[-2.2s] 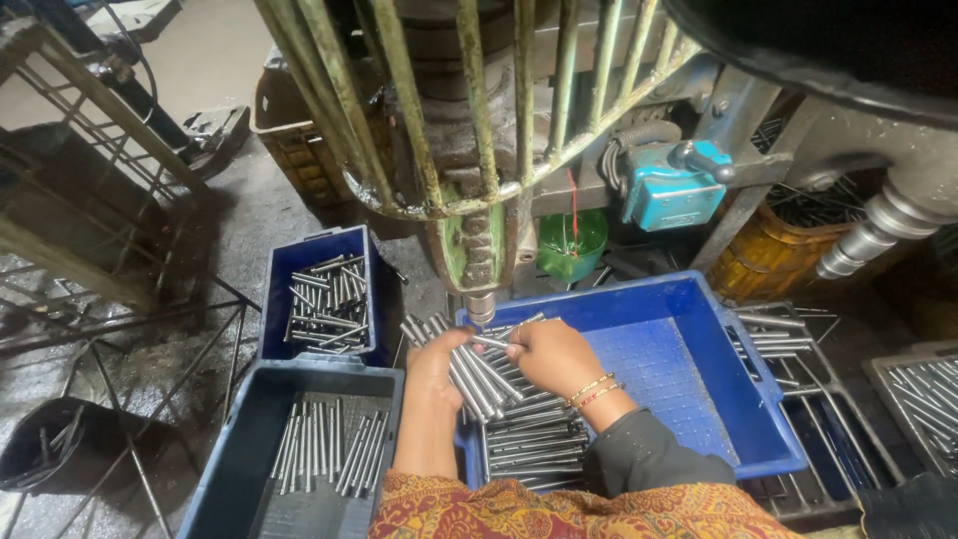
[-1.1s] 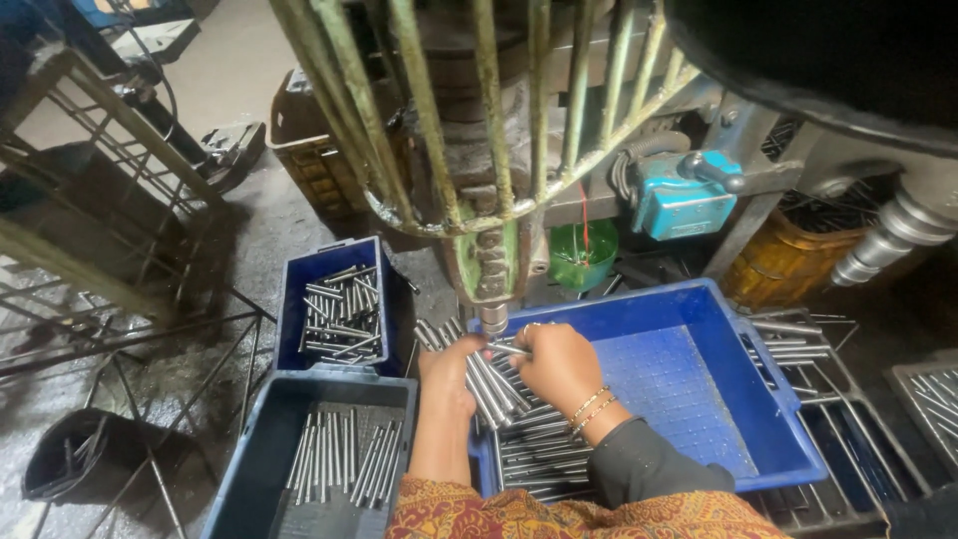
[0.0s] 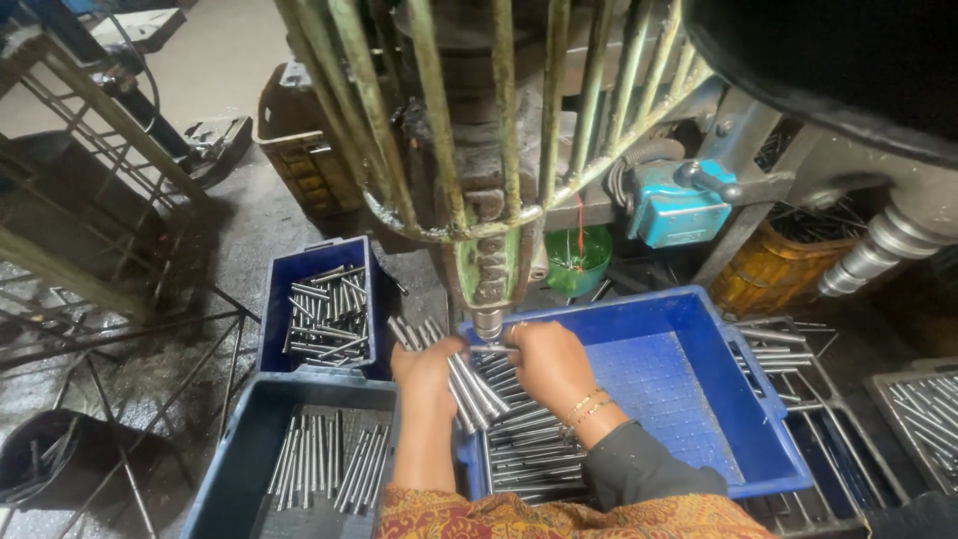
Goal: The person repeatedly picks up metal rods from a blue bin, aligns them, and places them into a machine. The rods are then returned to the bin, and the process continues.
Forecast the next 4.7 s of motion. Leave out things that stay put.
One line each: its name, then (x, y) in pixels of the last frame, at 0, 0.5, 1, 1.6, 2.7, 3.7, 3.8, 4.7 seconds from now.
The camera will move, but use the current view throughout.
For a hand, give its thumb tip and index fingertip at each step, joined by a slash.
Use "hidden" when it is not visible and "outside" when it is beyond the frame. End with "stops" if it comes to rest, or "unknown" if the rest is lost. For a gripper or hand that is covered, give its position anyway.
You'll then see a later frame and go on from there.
steel rod: hidden hidden (540, 322) (504, 346) (506, 348) hidden hidden hidden
steel rod: hidden hidden hidden hidden hidden (487, 346) (498, 347) (505, 353)
left hand: (468, 342)/(435, 332) (441, 343)/(420, 345) (468, 345)/(440, 353) (490, 343)/(457, 336) (482, 339)/(452, 330) (494, 332)/(449, 340) (492, 330)/(451, 342) (490, 340)/(465, 346)
right hand: (522, 355)/(513, 344) (482, 414)/(485, 406) (517, 331)/(535, 319) (512, 355)/(509, 345) (512, 362)/(506, 349) (495, 359)/(488, 346) (507, 354)/(500, 343) (512, 367)/(507, 353)

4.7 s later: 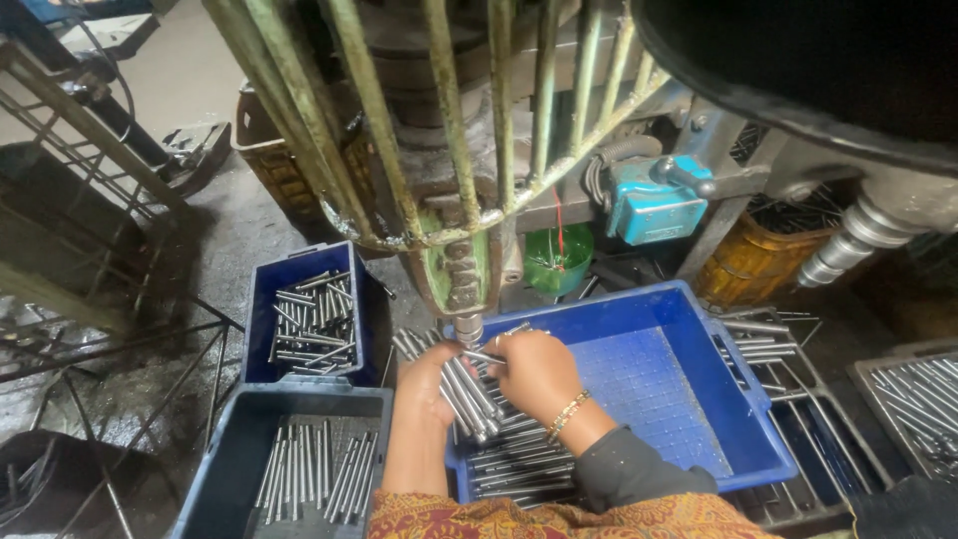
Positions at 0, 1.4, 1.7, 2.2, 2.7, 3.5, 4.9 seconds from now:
steel rod: (489, 359) (494, 339) hidden hidden hidden hidden hidden
left hand: (475, 346)/(450, 353) (451, 352)/(416, 352) (477, 350)/(447, 352) (471, 356)/(451, 348) (463, 352)/(445, 346) (450, 345)/(432, 341) (463, 348)/(450, 346)

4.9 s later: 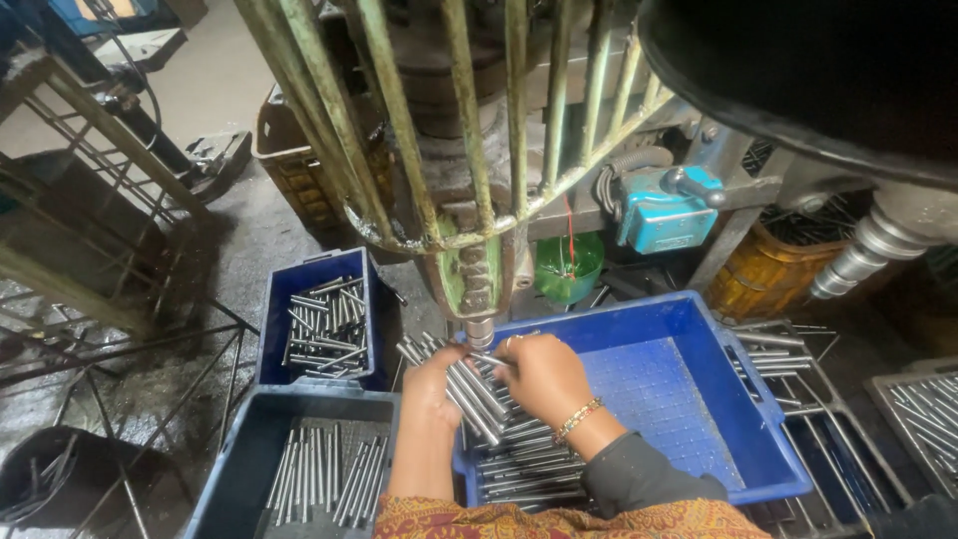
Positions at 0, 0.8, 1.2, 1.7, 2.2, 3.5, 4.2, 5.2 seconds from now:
bundle of metal rods: (457, 388) (451, 377) (478, 393) (463, 390) (465, 388) (465, 396) (465, 388) (456, 387)
left hand: (474, 351)/(462, 349) (462, 340)/(444, 340) (490, 355)/(459, 360) (479, 357)/(468, 351) (477, 350)/(463, 347) (475, 362)/(449, 365) (474, 351)/(467, 344) (462, 347)/(454, 340)

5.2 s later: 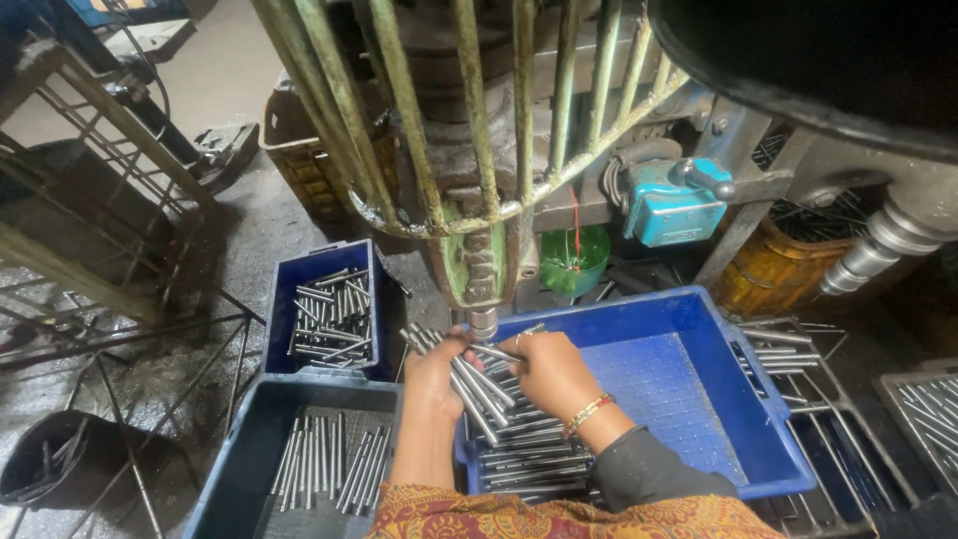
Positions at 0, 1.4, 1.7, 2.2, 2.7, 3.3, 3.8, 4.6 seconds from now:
bundle of metal rods: (463, 379) (469, 371) (465, 378) (455, 375) (477, 391) (479, 398) (461, 389) (466, 388)
left hand: (469, 338)/(461, 331) (477, 340)/(468, 334) (478, 346)/(468, 342) (463, 338)/(453, 336) (488, 349)/(465, 352) (481, 344)/(485, 354) (474, 345)/(469, 352) (476, 352)/(463, 354)
right hand: (513, 366)/(504, 353) (518, 354)/(516, 345) (512, 367)/(508, 356) (512, 360)/(505, 348) (503, 366)/(501, 356) (490, 373)/(490, 387) (510, 348)/(515, 364) (508, 368)/(508, 360)

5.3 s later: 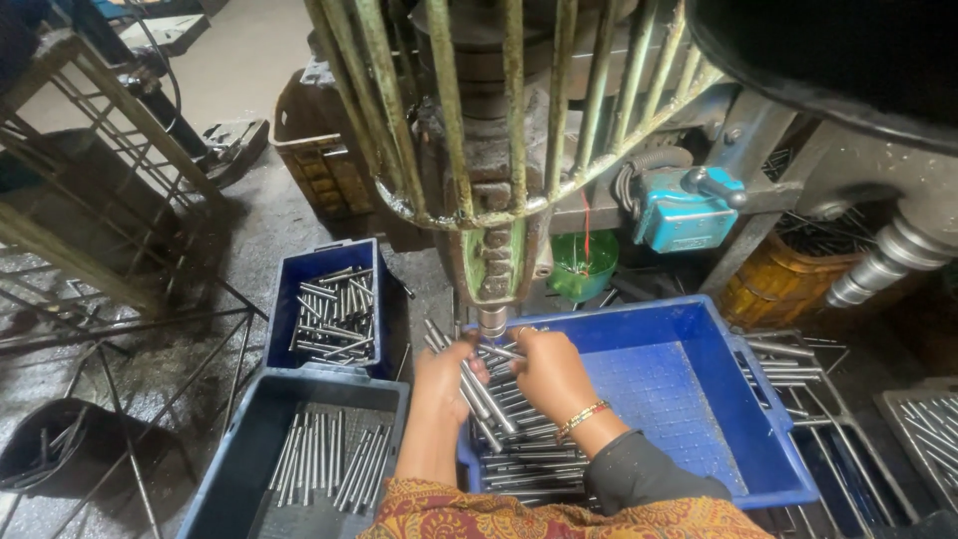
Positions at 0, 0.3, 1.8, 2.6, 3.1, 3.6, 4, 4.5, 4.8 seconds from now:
bundle of metal rods: (469, 382) (466, 375) (468, 384) (469, 376) (463, 374) (485, 390) (487, 395) (475, 387) (477, 384)
right hand: (517, 362)/(512, 342) (519, 358)/(515, 343) (522, 360)/(524, 358) (513, 358)/(516, 348) (512, 361)/(507, 347) (504, 366)/(497, 352) (513, 365)/(506, 352) (520, 359)/(518, 360) (522, 363)/(525, 361)

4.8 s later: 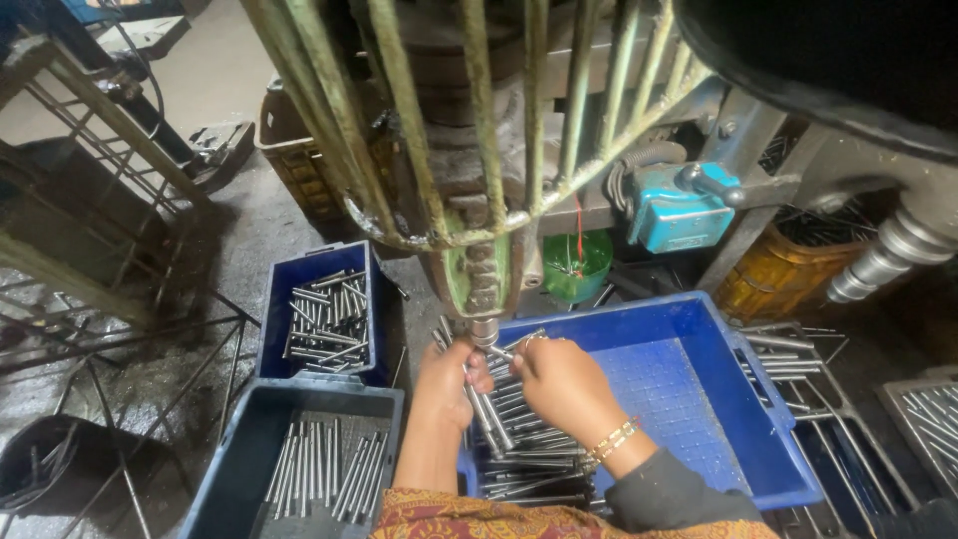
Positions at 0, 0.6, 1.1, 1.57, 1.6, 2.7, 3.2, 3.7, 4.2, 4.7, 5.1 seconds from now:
left hand: (475, 335)/(473, 344) (469, 343)/(470, 347) (460, 335)/(465, 342) (451, 349)/(458, 349) (445, 347)/(452, 348) (478, 332)/(476, 348) (468, 333)/(470, 341) (460, 324)/(463, 333) (485, 358)/(477, 342) (480, 344)/(476, 352) (476, 349)/(472, 360)
right hand: (516, 365)/(520, 363) (502, 368)/(505, 356) (504, 362)/(503, 350) (516, 386)/(519, 377) (516, 390)/(519, 383) (513, 363)/(518, 367) (507, 364)/(506, 351) (511, 359)/(505, 344) (508, 367)/(496, 350) (516, 363)/(517, 352) (514, 364)/(514, 353)

